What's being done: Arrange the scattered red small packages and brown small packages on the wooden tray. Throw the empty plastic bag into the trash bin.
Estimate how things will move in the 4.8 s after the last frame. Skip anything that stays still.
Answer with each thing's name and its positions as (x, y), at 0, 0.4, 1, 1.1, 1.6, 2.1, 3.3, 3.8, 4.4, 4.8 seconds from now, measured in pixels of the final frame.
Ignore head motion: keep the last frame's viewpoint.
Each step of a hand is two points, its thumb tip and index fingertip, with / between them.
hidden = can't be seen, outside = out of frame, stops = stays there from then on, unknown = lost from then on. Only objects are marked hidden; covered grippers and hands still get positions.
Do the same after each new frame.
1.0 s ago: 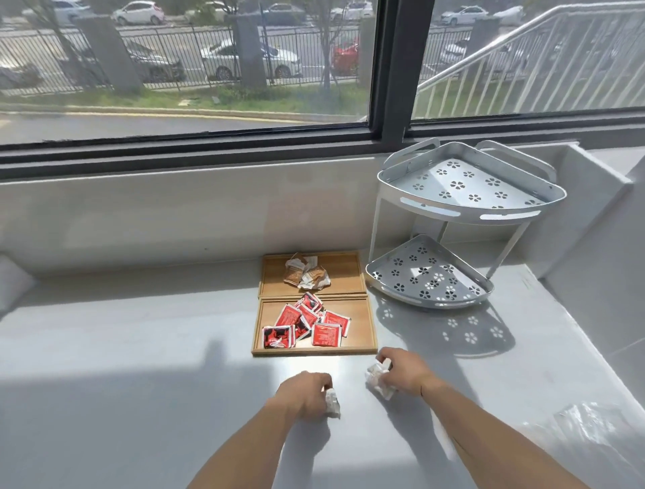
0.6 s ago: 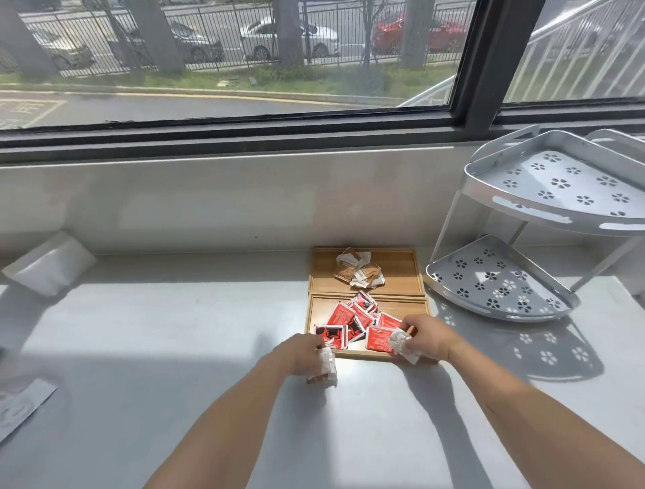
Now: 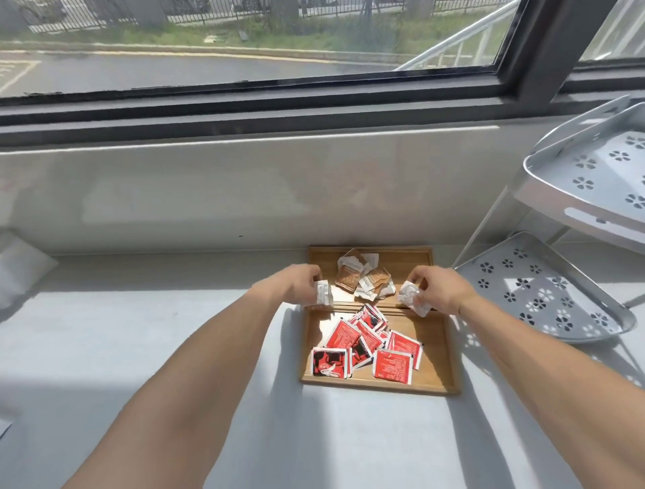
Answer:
small brown and white packet: (321, 293) (327, 282) (331, 281) (332, 280) (326, 285) (326, 285) hidden hidden hidden hidden
small brown and white packet: (413, 298) (404, 288) (395, 287) (396, 287) (405, 288) (405, 288) (405, 288) (405, 288) (405, 288) hidden
left hand: (313, 294)/(317, 285) (320, 281)/(324, 273) (325, 279)/(323, 261) (327, 283)/(324, 263) (373, 353)/(359, 318) (510, 470)/(484, 427) outside outside outside outside
right hand: (417, 303)/(410, 284) (415, 284)/(403, 273) (409, 285)/(403, 273) (407, 288)/(401, 274) (418, 353)/(422, 334) outside outside outside outside outside

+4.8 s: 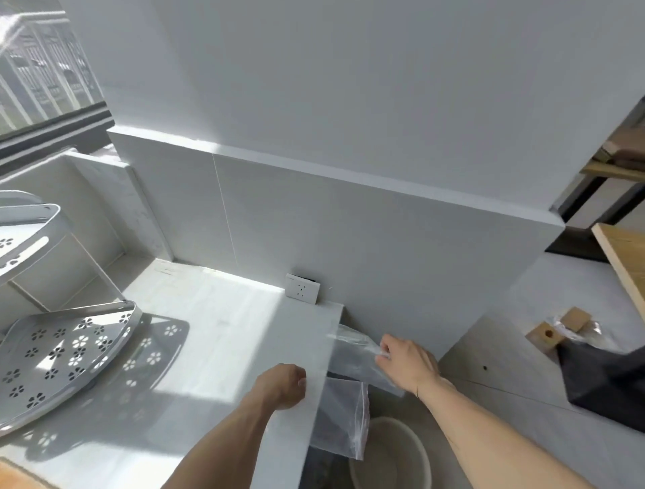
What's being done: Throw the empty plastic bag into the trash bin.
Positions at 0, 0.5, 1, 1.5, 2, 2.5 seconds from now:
clear empty plastic bag: (340, 415) (381, 431) (423, 450) (390, 467) (378, 470) (373, 468)
clear empty plastic bag: (363, 360) (449, 407) (476, 458) (427, 479) (400, 470) (391, 468)
left hand: (300, 379)/(303, 381) (376, 401)/(368, 404) (403, 428)/(399, 431) (373, 460)/(371, 455) (369, 459)/(367, 449) (369, 464)/(362, 451)
right hand: (380, 354)/(385, 354) (487, 418)/(486, 422) (501, 470)/(494, 464) (438, 483)/(435, 477) (410, 469)/(408, 474) (401, 479)/(399, 481)

